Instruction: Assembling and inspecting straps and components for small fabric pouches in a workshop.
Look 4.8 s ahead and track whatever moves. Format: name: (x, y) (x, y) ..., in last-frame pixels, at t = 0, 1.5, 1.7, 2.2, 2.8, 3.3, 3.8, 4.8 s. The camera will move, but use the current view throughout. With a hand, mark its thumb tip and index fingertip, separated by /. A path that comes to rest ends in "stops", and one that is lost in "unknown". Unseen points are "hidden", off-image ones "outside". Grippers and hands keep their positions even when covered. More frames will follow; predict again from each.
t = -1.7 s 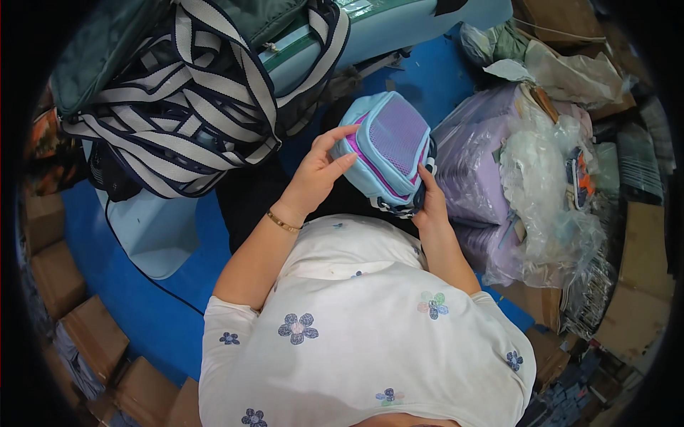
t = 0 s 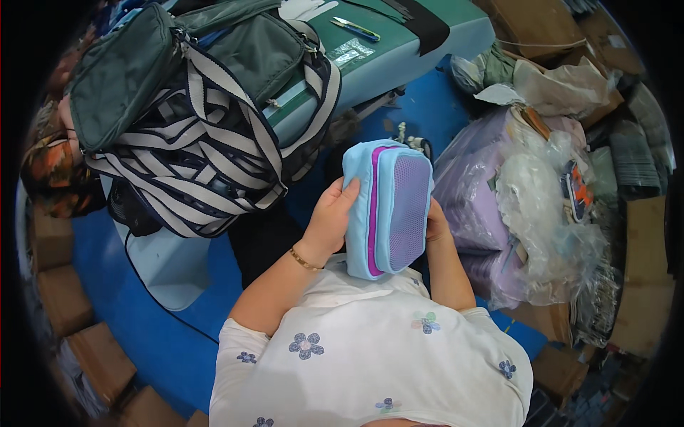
light blue and purple pouch with strap: (388, 208) (369, 210) (367, 211) (362, 199) (361, 202) (378, 212) (361, 218) (365, 227)
blue and yellow thread snips: (356, 29) (356, 29) (356, 29) (356, 29) (356, 29) (356, 29) (356, 29) (391, 212)
left hand: (356, 180)/(370, 177) (334, 181)/(338, 190) (331, 178)/(341, 188) (302, 169)/(311, 160) (297, 163)/(304, 154) (347, 181)/(325, 146) (327, 196)/(326, 175) (349, 220)/(355, 206)
right hand: (414, 207)/(406, 189) (413, 218)/(411, 185) (412, 217)/(410, 185) (406, 212)/(407, 180) (409, 212)/(406, 178) (412, 192)/(391, 165) (376, 74)/(372, 66) (416, 208)/(402, 197)

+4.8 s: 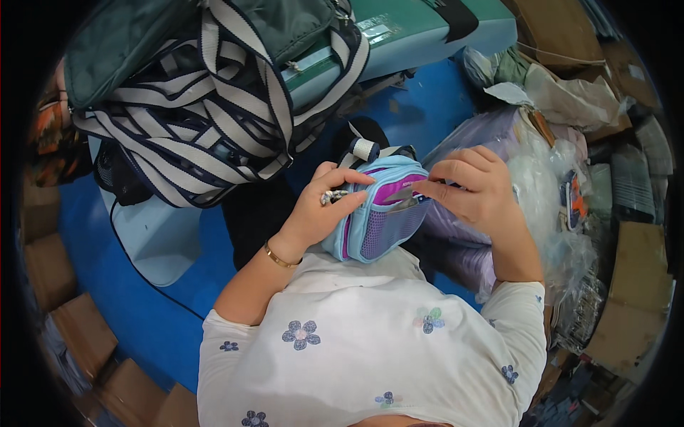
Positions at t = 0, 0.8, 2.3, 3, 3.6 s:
light blue and purple pouch with strap: (378, 210) (383, 221) (387, 211) (376, 208) (473, 214)
blue and yellow thread snips: (415, 200) hidden (393, 13) outside outside
left hand: (362, 201)/(369, 187) (376, 212)/(384, 196) (336, 214)/(343, 170) (294, 238)/(296, 206) (345, 170)/(358, 141)
right hand: (437, 198)/(426, 185) (441, 206)/(440, 201) (397, 25)/(404, 11) (366, 154)/(339, 144) (496, 231)/(500, 201)

